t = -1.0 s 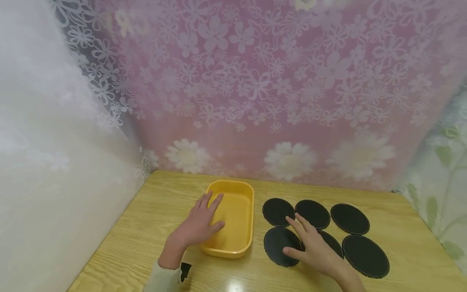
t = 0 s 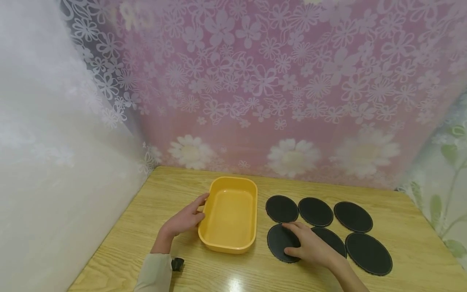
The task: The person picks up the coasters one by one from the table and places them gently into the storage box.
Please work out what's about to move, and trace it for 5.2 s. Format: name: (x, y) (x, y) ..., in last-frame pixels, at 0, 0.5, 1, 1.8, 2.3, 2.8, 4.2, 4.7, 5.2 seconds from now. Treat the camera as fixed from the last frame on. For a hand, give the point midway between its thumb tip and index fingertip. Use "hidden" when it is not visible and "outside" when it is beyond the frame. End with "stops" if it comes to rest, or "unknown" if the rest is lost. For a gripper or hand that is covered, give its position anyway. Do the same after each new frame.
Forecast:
round black coaster: (285, 243) (285, 243) (285, 243) (290, 240) (287, 221) (274, 212) (243, 206) (233, 207) (226, 208)
right hand: (286, 236) (287, 240) (287, 239) (302, 225) (303, 214) (293, 207) (262, 201) (249, 200) (240, 202)

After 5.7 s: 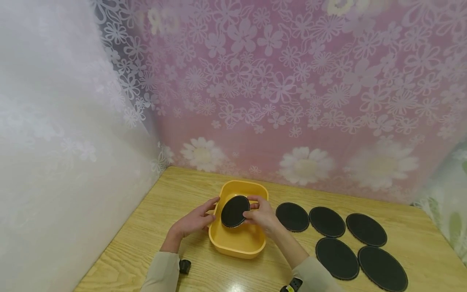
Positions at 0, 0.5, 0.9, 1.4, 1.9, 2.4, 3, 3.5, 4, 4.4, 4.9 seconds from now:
right hand: (249, 206) (246, 207) (249, 209) (254, 212) (252, 213) (265, 201) (326, 222) (337, 239) (338, 247) stops

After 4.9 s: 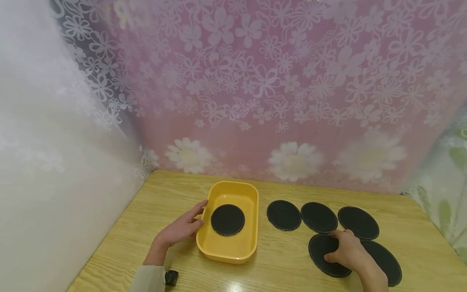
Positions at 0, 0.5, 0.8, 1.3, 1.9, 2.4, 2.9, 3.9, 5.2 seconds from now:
round black coaster: (330, 255) (330, 256) (330, 255) (335, 256) (326, 245) (316, 237) (301, 224) (264, 205) (227, 214)
right hand: (331, 245) (331, 244) (330, 241) (340, 240) (342, 235) (332, 227) (318, 218) (282, 202) (240, 203)

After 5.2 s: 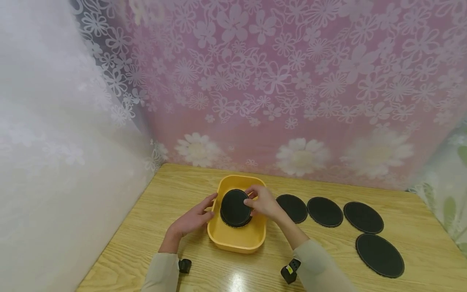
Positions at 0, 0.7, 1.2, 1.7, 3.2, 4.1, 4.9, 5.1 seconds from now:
right hand: (249, 198) (250, 200) (251, 200) (253, 202) (252, 205) (251, 198) (285, 189) (293, 193)

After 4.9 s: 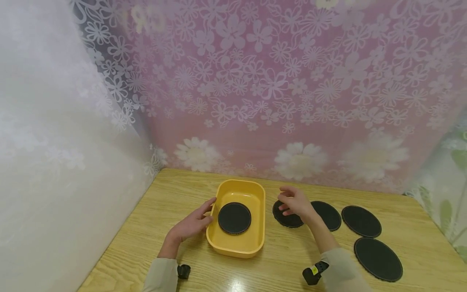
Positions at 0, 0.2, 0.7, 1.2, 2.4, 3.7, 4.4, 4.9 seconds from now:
right hand: (283, 192) (291, 196) (296, 205) (295, 205) (300, 206) (310, 211) (311, 208) (309, 207)

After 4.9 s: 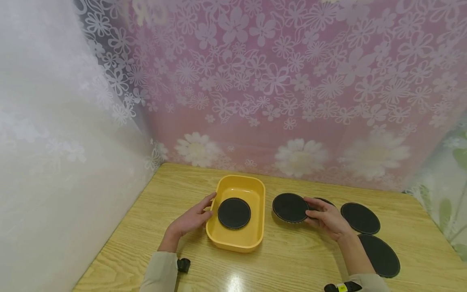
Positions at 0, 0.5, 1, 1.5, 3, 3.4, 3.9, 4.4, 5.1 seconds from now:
round black coaster: (290, 208) (284, 204) (272, 204) (261, 203) (236, 207) (235, 209) stops
right hand: (309, 204) (303, 200) (291, 198) (279, 196) (251, 200) (252, 204) (252, 206) (252, 206) (257, 207)

